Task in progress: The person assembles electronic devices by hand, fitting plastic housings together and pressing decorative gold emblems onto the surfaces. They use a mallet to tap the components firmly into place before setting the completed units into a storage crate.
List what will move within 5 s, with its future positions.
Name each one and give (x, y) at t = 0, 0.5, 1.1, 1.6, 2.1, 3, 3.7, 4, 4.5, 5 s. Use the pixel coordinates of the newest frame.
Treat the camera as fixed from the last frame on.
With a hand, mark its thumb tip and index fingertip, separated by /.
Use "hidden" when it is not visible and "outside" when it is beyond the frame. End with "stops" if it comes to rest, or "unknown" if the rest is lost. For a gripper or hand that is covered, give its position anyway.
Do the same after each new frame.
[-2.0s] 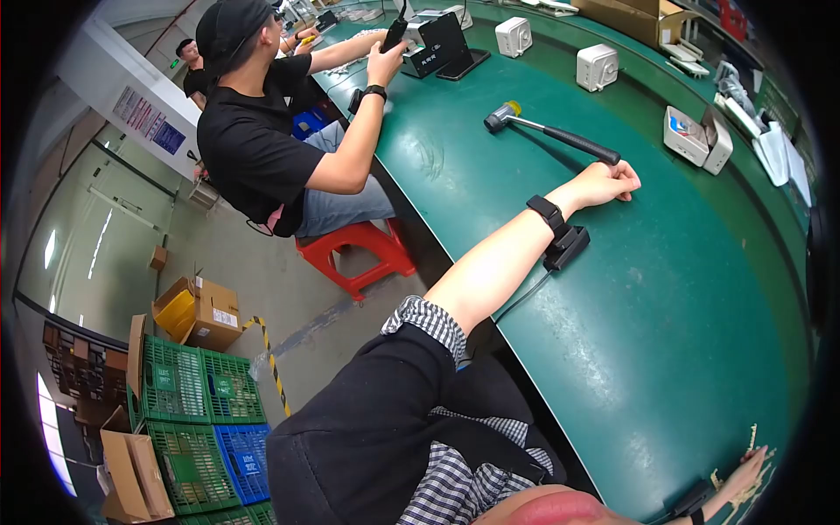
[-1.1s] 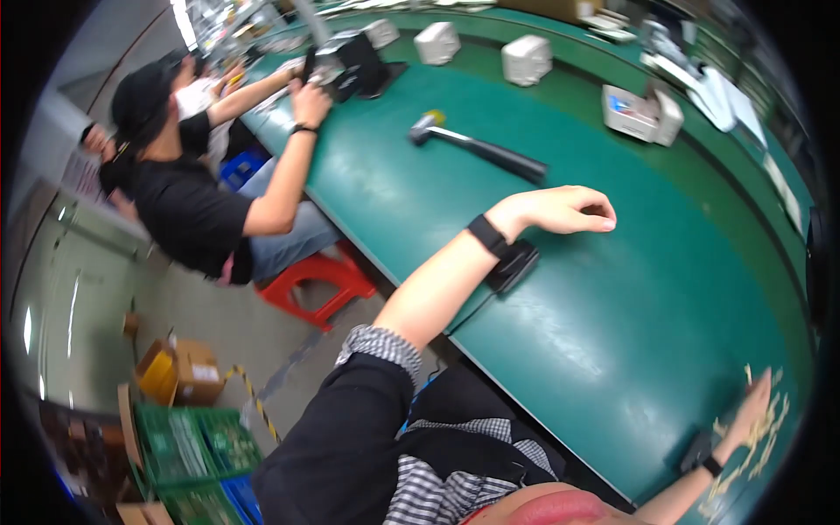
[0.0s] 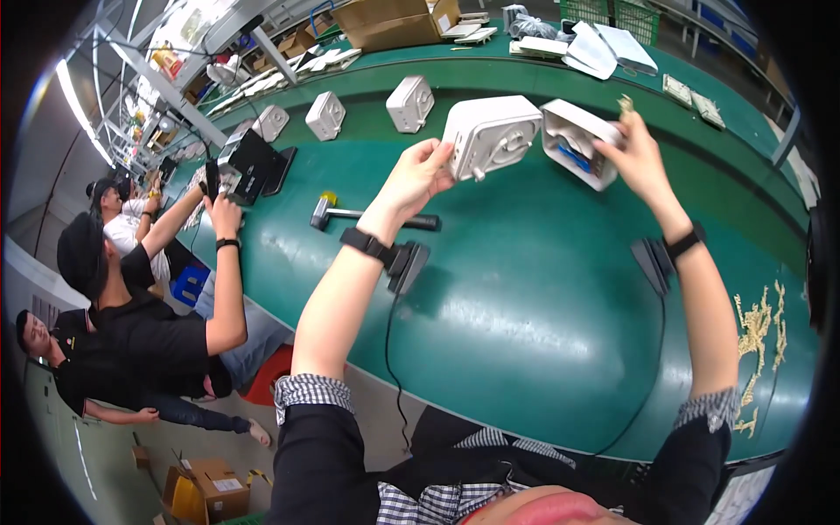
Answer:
white plastic housing: (491, 136) (525, 315) (557, 357) (541, 337) (541, 337) (569, 365) (543, 388) (538, 383) (534, 387) (555, 360)
white plastic housing: (579, 143) (565, 317) (572, 308) (571, 322) stops
gold script emblem: (626, 105) (638, 306) (638, 312) hidden hidden hidden (565, 307) stops
gold script emblem: hidden hidden hidden hidden hidden hidden hidden hidden (595, 375) (537, 367)
left hand: (455, 141)/(455, 156) (542, 365)/(533, 358) (552, 361)/(562, 305) (583, 419)/(605, 380) (564, 388)/(583, 385) (561, 333)/(576, 321) (516, 379)/(527, 330) (524, 376)/(533, 336) (575, 404)/(576, 389) (516, 366)/(530, 358)
right hand: (597, 141)/(616, 126) (596, 313)/(620, 320) (604, 319)/(625, 325) (595, 377)/(618, 366) (584, 382)/(585, 371) (612, 360)/(607, 311) (696, 357)/(709, 333) (702, 353)/(705, 343) (622, 369)/(611, 339) (580, 378)/(589, 344)

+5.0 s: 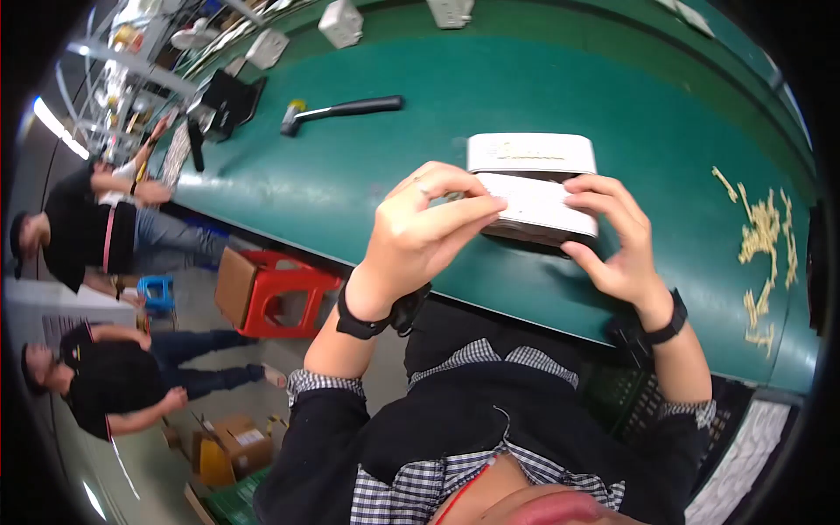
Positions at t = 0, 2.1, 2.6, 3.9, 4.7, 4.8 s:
mallet with yellow and black head: (336, 110) (336, 110) (318, 145) (319, 176) (448, 295) (410, 284)
white plastic housing: (530, 154) (530, 154) (562, 132) (545, 161) stops
gold script emblem: (509, 206) (538, 224) stops
left hand: (491, 219)/(502, 204) (405, 109)/(386, 91) (355, 149)/(341, 149) (369, 272)/(374, 259) (392, 362)/(388, 347) (383, 368)/(379, 353)
right hand: (572, 243)/(575, 198) (614, 202)/(606, 160) (606, 168)/(608, 128) (585, 196)/(583, 147) (577, 203)/(577, 155) (578, 203)/(578, 155)

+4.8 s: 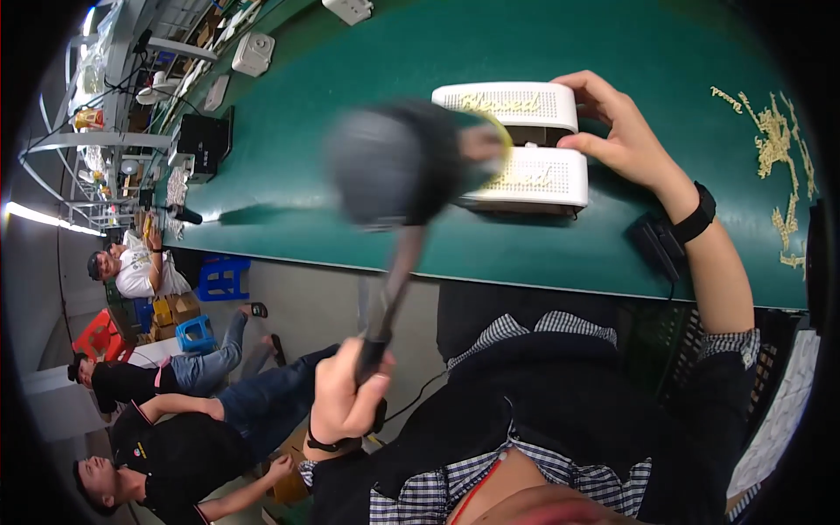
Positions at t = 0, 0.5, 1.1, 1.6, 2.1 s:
mallet with yellow and black head: (398, 276) (411, 276) (402, 271) (340, 186) (395, 140)
white plastic housing: (520, 180) (520, 180) (508, 202) (524, 241) (549, 220)
white plastic housing: (507, 110) (506, 127) (506, 127) (506, 127) (547, 158)
left hand: (393, 366)/(388, 350) (385, 360)/(380, 347) (401, 356)/(402, 349) (356, 251)/(348, 239) (527, 170)/(519, 114)
right hand: (561, 142)/(547, 91) (568, 198)/(563, 128) (559, 235)/(572, 177) (590, 269)/(583, 241) (587, 243)/(598, 196)

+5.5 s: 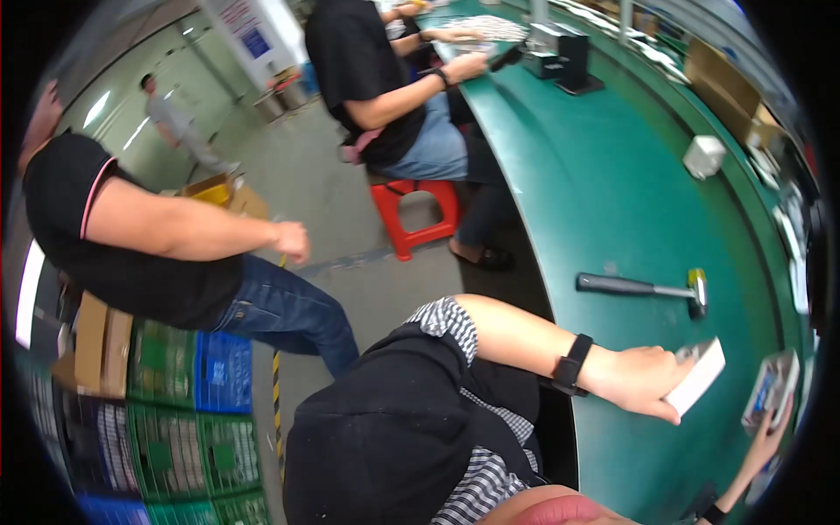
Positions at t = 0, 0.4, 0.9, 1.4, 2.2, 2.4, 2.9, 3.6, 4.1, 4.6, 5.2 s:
white plastic housing: (770, 392) (696, 424) (703, 413) stops
white plastic housing: (696, 377) (663, 422) (675, 426) stops
gold script emblem: hidden hidden hidden hidden (755, 420) (762, 414) (766, 398) (708, 407) stops
gold script emblem: hidden hidden hidden hidden (755, 428) (763, 419) (763, 424) (740, 431) hidden hidden (745, 450)
left hand: (665, 421)/(676, 381) (669, 431)/(704, 399) (668, 445)/(706, 399) (666, 446)/(704, 397) (747, 393)/(772, 371) (749, 401)/(756, 404) (753, 379)/(765, 385) (693, 386)/(703, 407) (693, 384)/(704, 406) (688, 385)/(703, 403) (710, 437)/(740, 423)
right hand: (770, 416)/(785, 399) (668, 458)/(706, 421) outside outside unknown

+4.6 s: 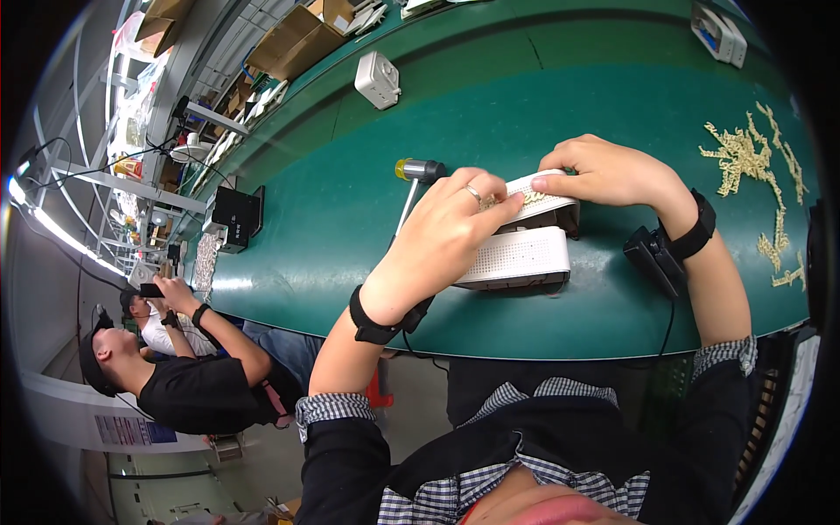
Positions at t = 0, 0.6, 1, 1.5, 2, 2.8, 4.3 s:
mallet with yellow and black head: (400, 224) (400, 224) (400, 224) (400, 224) (400, 224) (400, 224) (383, 220)
white plastic housing: (532, 199) (519, 204) (519, 204) (519, 204) (519, 204) (519, 204) (505, 177)
gold script emblem: hidden (543, 167) (511, 208) (512, 240) (524, 250) (499, 251) (499, 251)
left hand: (487, 221)/(517, 196) (517, 235)/(519, 164) (494, 243)/(494, 194) (500, 258)/(509, 232) (503, 264)/(519, 249) (457, 261)/(433, 216) (395, 237)/(400, 254)
right hand: (541, 182)/(552, 187) (550, 180)/(505, 115) (526, 212)/(509, 190) (562, 233)/(522, 185) (581, 247)/(548, 207) (574, 200)/(547, 159) (547, 181)/(535, 146)

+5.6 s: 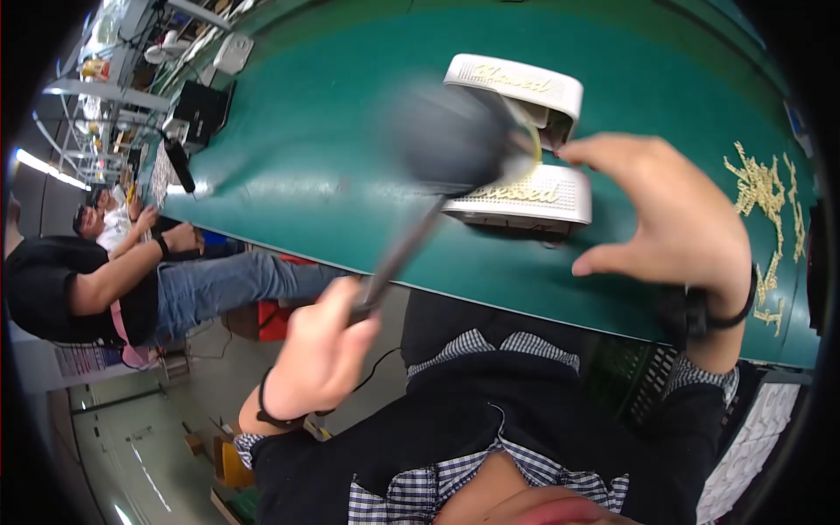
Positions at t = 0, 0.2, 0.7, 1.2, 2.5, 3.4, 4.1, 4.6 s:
mallet with yellow and black head: (400, 256) (332, 221) (378, 241) (406, 241) (366, 195) (379, 198) (376, 194) (376, 191)
white plastic housing: (520, 201) (518, 180) (483, 165) (484, 155) (629, 125) hidden hidden hidden
white plastic housing: outside outside outside outside outside outside (570, 48) (549, 160)
left hand: (353, 306)/(355, 306) (346, 294)/(351, 287) (353, 295)/(347, 288) (389, 276)/(379, 279) (362, 215)/(351, 208) (383, 210)/(368, 205) (382, 201)/(365, 199) (381, 199)/(365, 196)
right hand: (596, 235)/(576, 144) (589, 222)/(572, 145) (550, 210)/(558, 144) (558, 202)/(563, 136) (658, 107)/(607, 35) outside (617, 90)/(609, 15) (690, 143)/(700, 86)

